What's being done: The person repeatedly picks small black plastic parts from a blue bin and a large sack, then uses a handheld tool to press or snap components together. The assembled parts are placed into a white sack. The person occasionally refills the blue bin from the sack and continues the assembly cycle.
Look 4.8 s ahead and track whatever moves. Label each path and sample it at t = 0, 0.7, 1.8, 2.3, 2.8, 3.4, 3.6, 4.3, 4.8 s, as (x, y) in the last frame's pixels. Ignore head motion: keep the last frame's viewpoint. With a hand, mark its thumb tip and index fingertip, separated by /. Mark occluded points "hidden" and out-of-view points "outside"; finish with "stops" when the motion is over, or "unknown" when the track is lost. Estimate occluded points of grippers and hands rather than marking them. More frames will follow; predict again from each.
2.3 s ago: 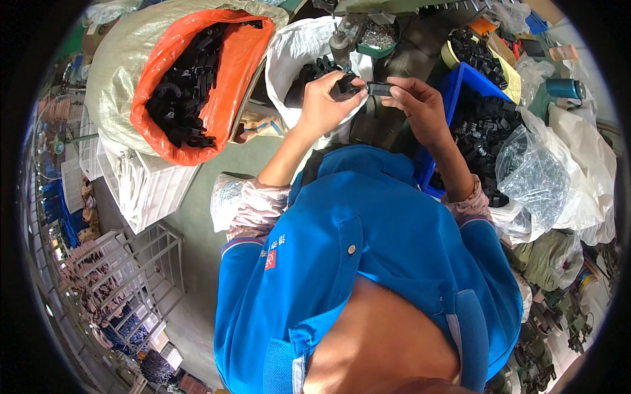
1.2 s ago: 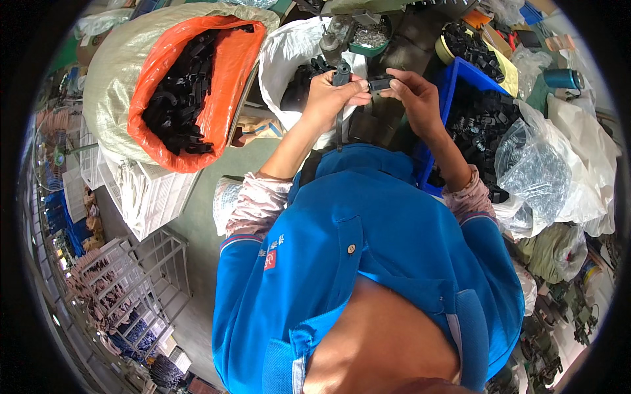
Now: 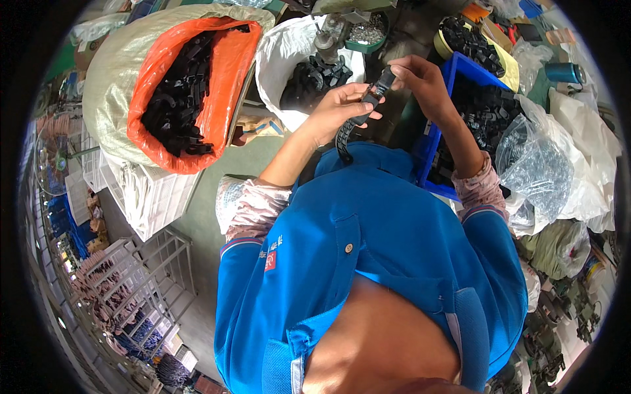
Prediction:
curved black plastic handle: (357, 116) (365, 101) (370, 72) (327, 69) (315, 67) (314, 39) (320, 38) (308, 39) (295, 65)
small black plastic cap: (386, 78) (377, 82) (380, 66) (341, 59) (330, 57) hidden hidden hidden hidden
flat black plastic clip piece: hidden hidden (474, 44) (371, 51) (360, 54) (339, 35) (344, 36) (343, 34) hidden
left hand: (371, 106)/(375, 91) (381, 99)/(373, 83) (377, 83)/(363, 87) (340, 78)/(327, 81) (325, 74)/(311, 74) (310, 50)/(311, 34) (316, 47)/(322, 29) (310, 46)/(308, 37) (296, 63)/(294, 48)
right hand: (395, 70)/(389, 66) (387, 87)/(381, 84) (477, 46)/(473, 45) (386, 52)/(379, 44) (358, 62)/(352, 46) (340, 44)/(338, 31) (352, 43)/(348, 29) (382, 43)/(378, 29) (390, 40)/(391, 31)

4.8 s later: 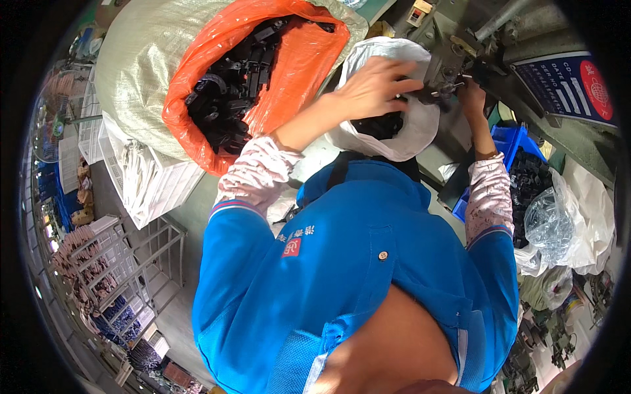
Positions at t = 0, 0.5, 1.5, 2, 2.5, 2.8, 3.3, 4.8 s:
curved black plastic handle: hidden hidden (361, 118) (429, 157) (483, 197) (481, 191) (476, 178) (407, 136)
small black plastic cap: hidden hidden hidden hidden (502, 238) (481, 208) hidden (437, 128)
small metal spring: hidden hidden hidden hidden hidden hidden (489, 196) (427, 127)
left hand: (404, 95)/(409, 81) (269, 64)/(255, 54) (355, 111)/(351, 101) (445, 148)/(443, 138) (490, 209)/(491, 203) (489, 205)/(490, 195) (484, 192)/(485, 181) (424, 139)/(422, 132)
right hand: (456, 83)/(459, 74) (456, 80)/(454, 81) (438, 68)/(439, 61) (464, 131)/(466, 120) (498, 240)/(502, 234) (488, 213)/(487, 206) (491, 196)/(492, 196) (451, 133)/(440, 124)

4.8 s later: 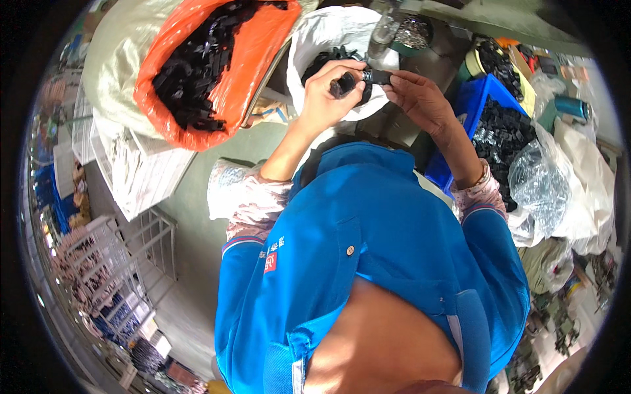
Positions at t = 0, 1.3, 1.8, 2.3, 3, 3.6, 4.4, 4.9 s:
curved black plastic handle: (344, 84) (356, 119) (372, 115) (401, 90) (407, 82) (393, 67) (369, 43) (373, 29)
small black plastic cap: (382, 77) (393, 79) (399, 87) (419, 80) (419, 77) (409, 63) (384, 42) (389, 30)
small metal spring: (368, 75) (380, 90) hidden hidden hidden hidden hidden hidden
flat black plastic clip piece: hidden hidden hidden hidden (480, 48) (451, 66) (409, 48) (410, 37)
left hand: (363, 84)/(359, 78) (375, 108)/(379, 96) (391, 108)/(394, 95) (413, 99)/(404, 79) (408, 94)/(397, 92) (401, 80)/(385, 77) (365, 53)/(377, 33) (374, 39)/(387, 20)
right hand: (397, 79)/(386, 73) (408, 77)/(400, 69) (412, 84)/(407, 78) (432, 84)/(426, 80) (485, 48)/(484, 43) (461, 74)/(459, 59) (402, 54)/(402, 39) (404, 45)/(408, 32)

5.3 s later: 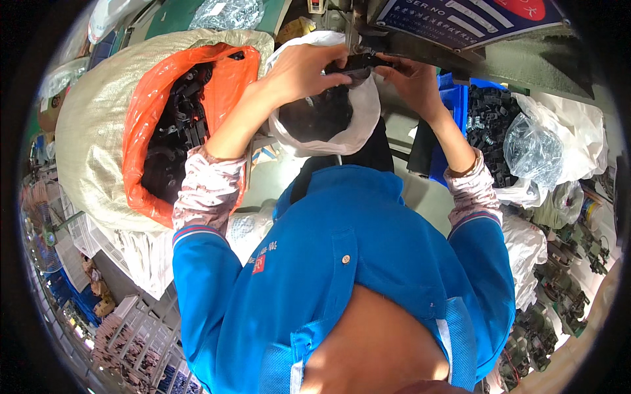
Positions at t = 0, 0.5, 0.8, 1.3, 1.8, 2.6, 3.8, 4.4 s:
curved black plastic handle: (340, 67) (334, 66) (331, 90) hidden hidden hidden hidden hidden
curved black plastic handle: hidden hidden hidden hidden (222, 130) (219, 127) (465, 135) (451, 125)
left hand: (347, 74)/(343, 60) (341, 76)/(335, 63) (326, 97)/(323, 78) (240, 69)/(241, 61) (227, 148)/(212, 142) (215, 117)/(213, 116) (471, 154)/(473, 142) (460, 143)/(453, 136)
right hand: (379, 67)/(377, 54) (376, 58)/(372, 44) (385, 52)/(382, 36) (394, 51)/(394, 47) (381, 60)/(375, 54) (423, 105)/(425, 95) (474, 158)/(471, 151) (467, 157)/(471, 148)

